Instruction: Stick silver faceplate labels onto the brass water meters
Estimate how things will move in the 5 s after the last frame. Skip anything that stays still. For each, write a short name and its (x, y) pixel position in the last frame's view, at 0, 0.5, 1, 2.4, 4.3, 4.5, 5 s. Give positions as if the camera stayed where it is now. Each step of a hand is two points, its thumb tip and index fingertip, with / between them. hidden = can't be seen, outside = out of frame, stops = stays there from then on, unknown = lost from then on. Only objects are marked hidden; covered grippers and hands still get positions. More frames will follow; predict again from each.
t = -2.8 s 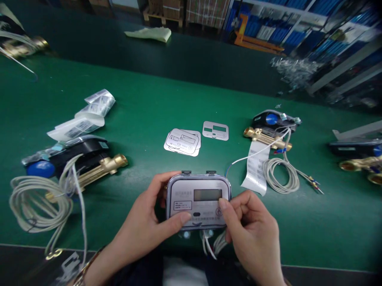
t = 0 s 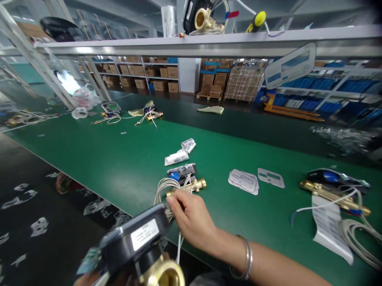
brass water meter with cables: (184, 178) (184, 178) (182, 179) (219, 187) (197, 186) stops
right hand: (171, 196)/(177, 209) (209, 186)/(208, 183) (196, 182)/(190, 162) (221, 189)/(218, 169) (325, 235)/(314, 231) (365, 246)/(352, 244) (333, 235)/(321, 230)

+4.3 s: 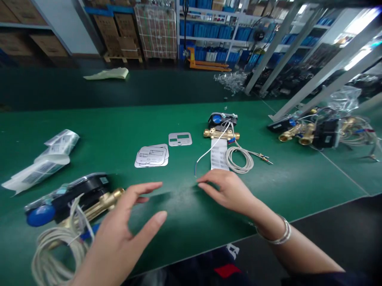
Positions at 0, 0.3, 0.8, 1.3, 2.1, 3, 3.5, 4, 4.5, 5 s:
stack of silver faceplate labels: (152, 156) (152, 156) (155, 155) (158, 155) (158, 154) (151, 151) (147, 146) (147, 146) (147, 146) (143, 145)
right hand: (201, 186)/(197, 184) (228, 173)/(224, 174) (208, 180)/(201, 181) (167, 175)/(168, 163) (172, 160)/(167, 155) (172, 167)/(165, 164) (167, 172)/(159, 163) (167, 172)/(160, 163) (167, 172)/(160, 163) (164, 172)/(161, 156)

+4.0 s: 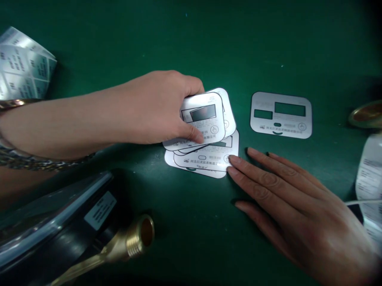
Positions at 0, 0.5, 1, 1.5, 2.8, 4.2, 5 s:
silver faceplate label: (203, 165) (203, 165) (214, 168) (246, 228) hidden hidden hidden
stack of silver faceplate labels: (205, 119) (205, 119) (200, 120) (191, 124) (188, 122) stops
left hand: (197, 141)/(188, 113) (199, 136)/(191, 110) (201, 141)/(196, 94) (194, 146)/(190, 91) unknown
right hand: (245, 202)/(231, 175) (244, 203)/(230, 176) (237, 198)/(239, 159) (255, 276)/(267, 248) unknown

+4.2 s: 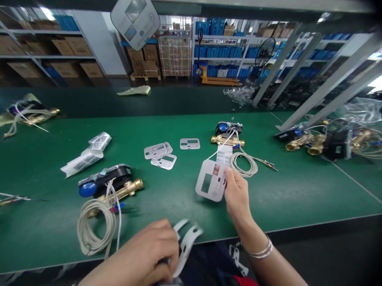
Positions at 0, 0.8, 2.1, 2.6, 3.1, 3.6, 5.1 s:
silver faceplate label: (211, 180) (207, 142) (213, 135) (152, 166) (146, 197) (175, 213) (190, 206)
white label backing sheet: (186, 242) (201, 207) (201, 207) (256, 187) (273, 206) stops
small printed sticker: hidden hidden (212, 181) (195, 197) (179, 211) hidden (180, 210)
left hand: (177, 275)/(173, 274) (208, 158)/(201, 154) (215, 147)/(204, 141) (136, 176)/(136, 178) (124, 200)/(124, 210) (156, 209)/(152, 226) (177, 198)/(172, 201)
right hand: (227, 167)/(214, 168) (233, 174)/(230, 169) (220, 181)/(217, 182) (223, 196)/(222, 189) (184, 205)/(184, 210) (195, 205)/(197, 213) (200, 201)/(207, 207)

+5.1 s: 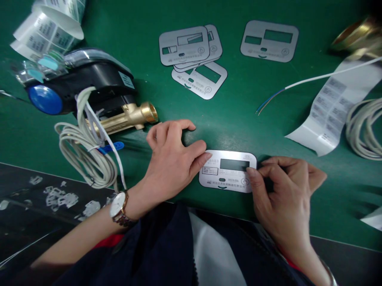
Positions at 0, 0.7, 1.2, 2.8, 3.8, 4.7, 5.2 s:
brass water meter with cables: (90, 91) (90, 91) (90, 91) (90, 91) (98, 166) (121, 147) (120, 149)
silver faceplate label: (227, 171) (227, 171) (227, 171) (273, 168) (74, 140) (68, 154) (69, 155)
small printed sticker: (209, 170) (210, 170) (210, 171) (235, 162) (56, 149) (53, 165) (52, 167)
left hand: (209, 154)/(198, 152) (210, 154)/(199, 152) (211, 155)/(198, 154) (100, 209)/(105, 163) outside (28, 170)/(32, 182) (32, 172)/(31, 182)
right hand: (249, 170)/(255, 180) (248, 170)/(255, 181) (247, 170)/(255, 180) (325, 192)/(311, 203) (73, 136)/(129, 159) (100, 150)/(128, 166) (102, 152)/(125, 168)

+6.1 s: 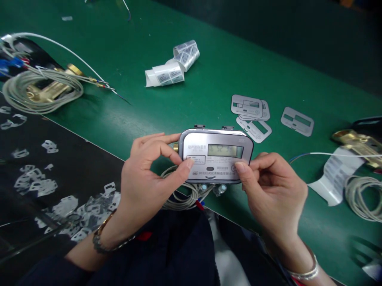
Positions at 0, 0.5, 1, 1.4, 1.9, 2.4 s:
left hand: (189, 160)/(179, 166) (190, 167)/(170, 158) (191, 157)/(184, 136) (188, 156)/(183, 137) unknown
right hand: (237, 165)/(246, 176) (237, 166)/(246, 178) (235, 165)/(243, 180) (237, 161)/(245, 181) (234, 162)/(248, 162) (227, 165)/(249, 127)

